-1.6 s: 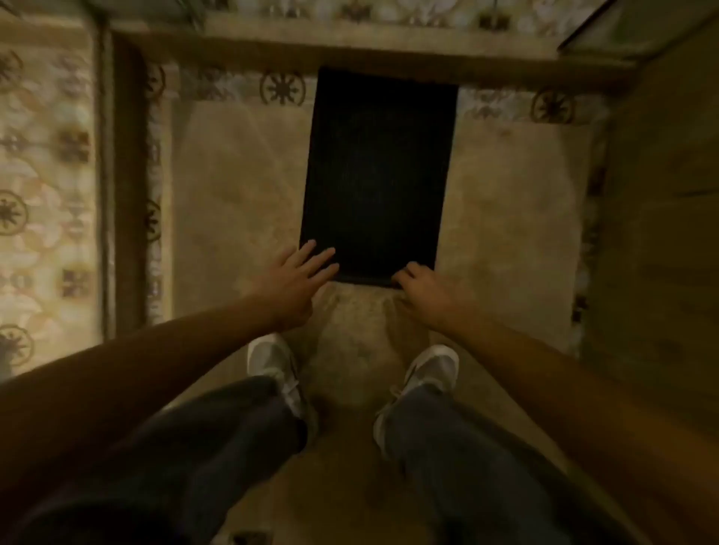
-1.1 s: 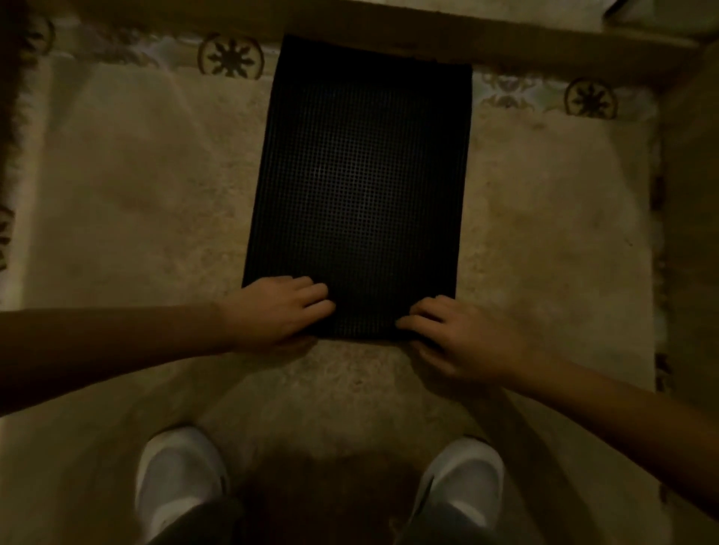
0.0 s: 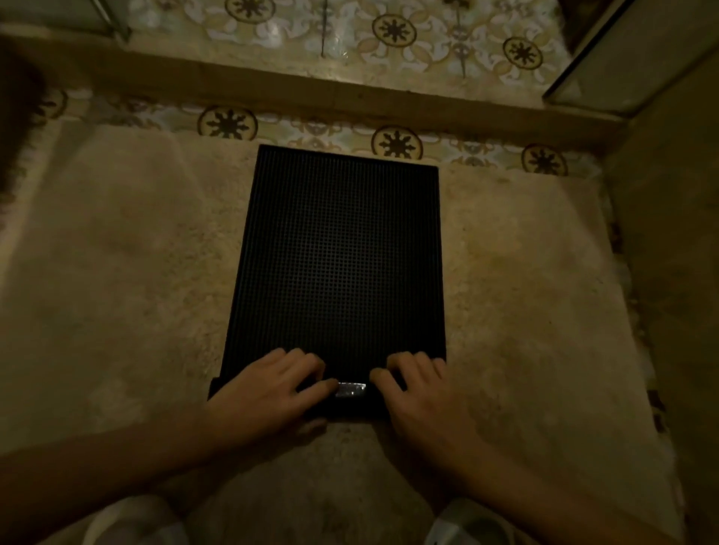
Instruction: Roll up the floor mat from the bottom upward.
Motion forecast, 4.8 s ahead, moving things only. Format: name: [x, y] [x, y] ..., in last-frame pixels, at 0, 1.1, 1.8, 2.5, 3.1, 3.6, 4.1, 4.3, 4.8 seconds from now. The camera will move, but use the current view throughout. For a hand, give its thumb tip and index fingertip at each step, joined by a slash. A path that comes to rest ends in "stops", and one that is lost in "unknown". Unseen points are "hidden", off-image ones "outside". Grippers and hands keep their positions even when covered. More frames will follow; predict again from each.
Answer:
black rubber floor mat: [339, 283] [339, 276] [340, 269] [340, 265] [343, 254] [344, 246] [344, 238] [343, 236] [343, 229]
left hand: [325, 414]/[332, 376] [299, 407]/[321, 393] [309, 388]/[333, 371] [332, 382]/[335, 351] [337, 339]/[318, 325] [338, 306]/[319, 308] [342, 276]/[324, 284] [342, 292]/[318, 287] [340, 246]/[320, 254]
right hand: [383, 388]/[380, 371] [369, 407]/[371, 386] [372, 379]/[385, 374] [383, 331]/[402, 348] [362, 305]/[375, 322] [355, 294]/[366, 301] [358, 274]/[369, 287] [362, 259]/[371, 277] [362, 250]/[372, 254]

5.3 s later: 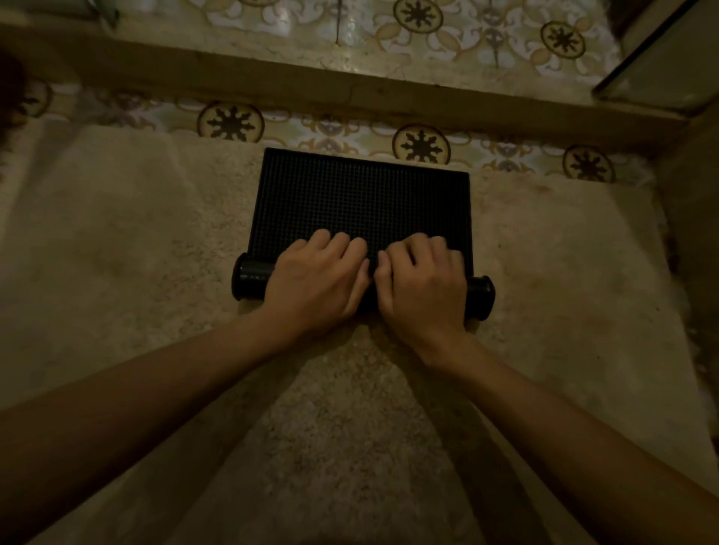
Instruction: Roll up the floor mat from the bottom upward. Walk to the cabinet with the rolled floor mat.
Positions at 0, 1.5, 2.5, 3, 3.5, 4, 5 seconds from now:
black rubber floor mat: [364, 238] [368, 201] [373, 178] [371, 180] [373, 182] [384, 194] hidden
left hand: [365, 258]/[346, 262] [357, 186]/[337, 197] [361, 151]/[338, 156] [370, 161]/[348, 153] [350, 209]/[350, 155] [352, 221]/[355, 153] unknown
right hand: [388, 251]/[398, 261] [386, 179]/[395, 195] [392, 145]/[409, 162] [376, 153]/[398, 150] [388, 211]/[401, 160] [410, 226]/[417, 173] unknown

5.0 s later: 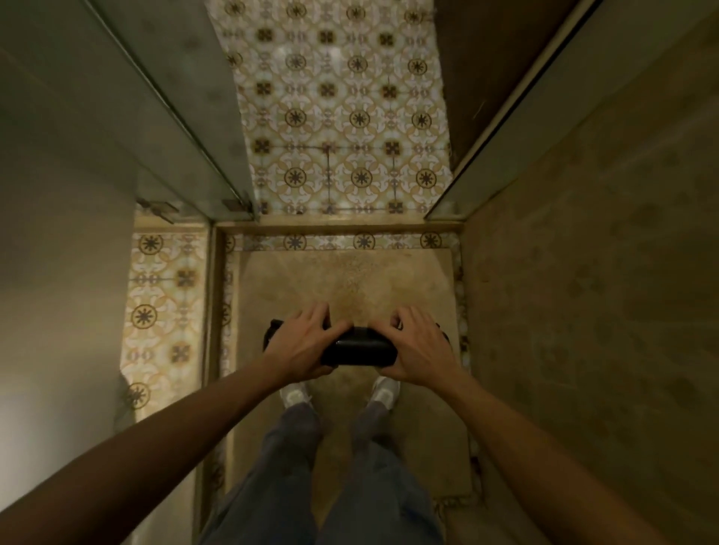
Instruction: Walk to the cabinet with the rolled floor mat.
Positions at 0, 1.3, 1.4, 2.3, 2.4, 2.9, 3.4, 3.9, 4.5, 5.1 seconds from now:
black rubber floor mat: [356, 346] [358, 134] [349, 101] outside outside outside outside outside outside outside
left hand: [330, 371]/[344, 325] [344, 157]/[350, 109] [335, 126]/[340, 79] outside outside outside outside outside outside outside
right hand: [377, 367]/[375, 331] [379, 146]/[376, 119] [369, 115]/[366, 88] outside outside outside outside outside outside outside

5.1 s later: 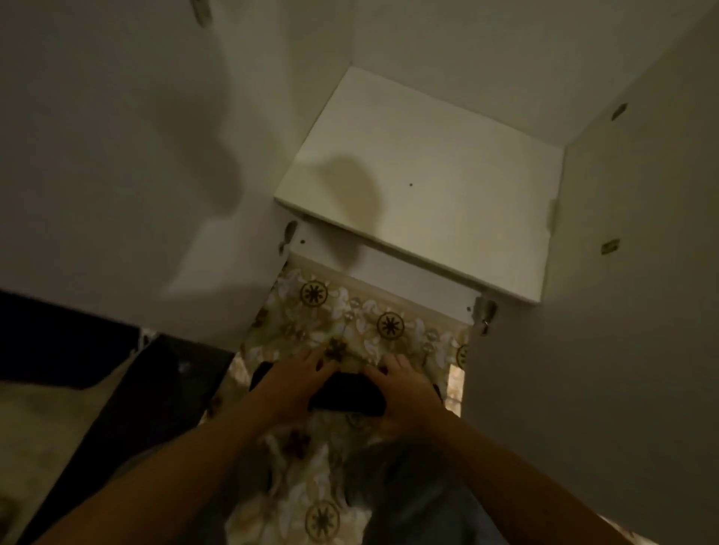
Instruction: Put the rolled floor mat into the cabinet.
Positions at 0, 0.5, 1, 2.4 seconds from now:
black rubber floor mat: [344, 392] [335, 296] [328, 264] [342, 251]
left hand: [317, 405]/[333, 363] [320, 306]/[334, 283] [314, 269]/[329, 252] [316, 252]/[329, 229]
right hand: [365, 418]/[363, 369] [346, 314]/[350, 288] [345, 283]/[346, 260] [363, 268]/[366, 242]

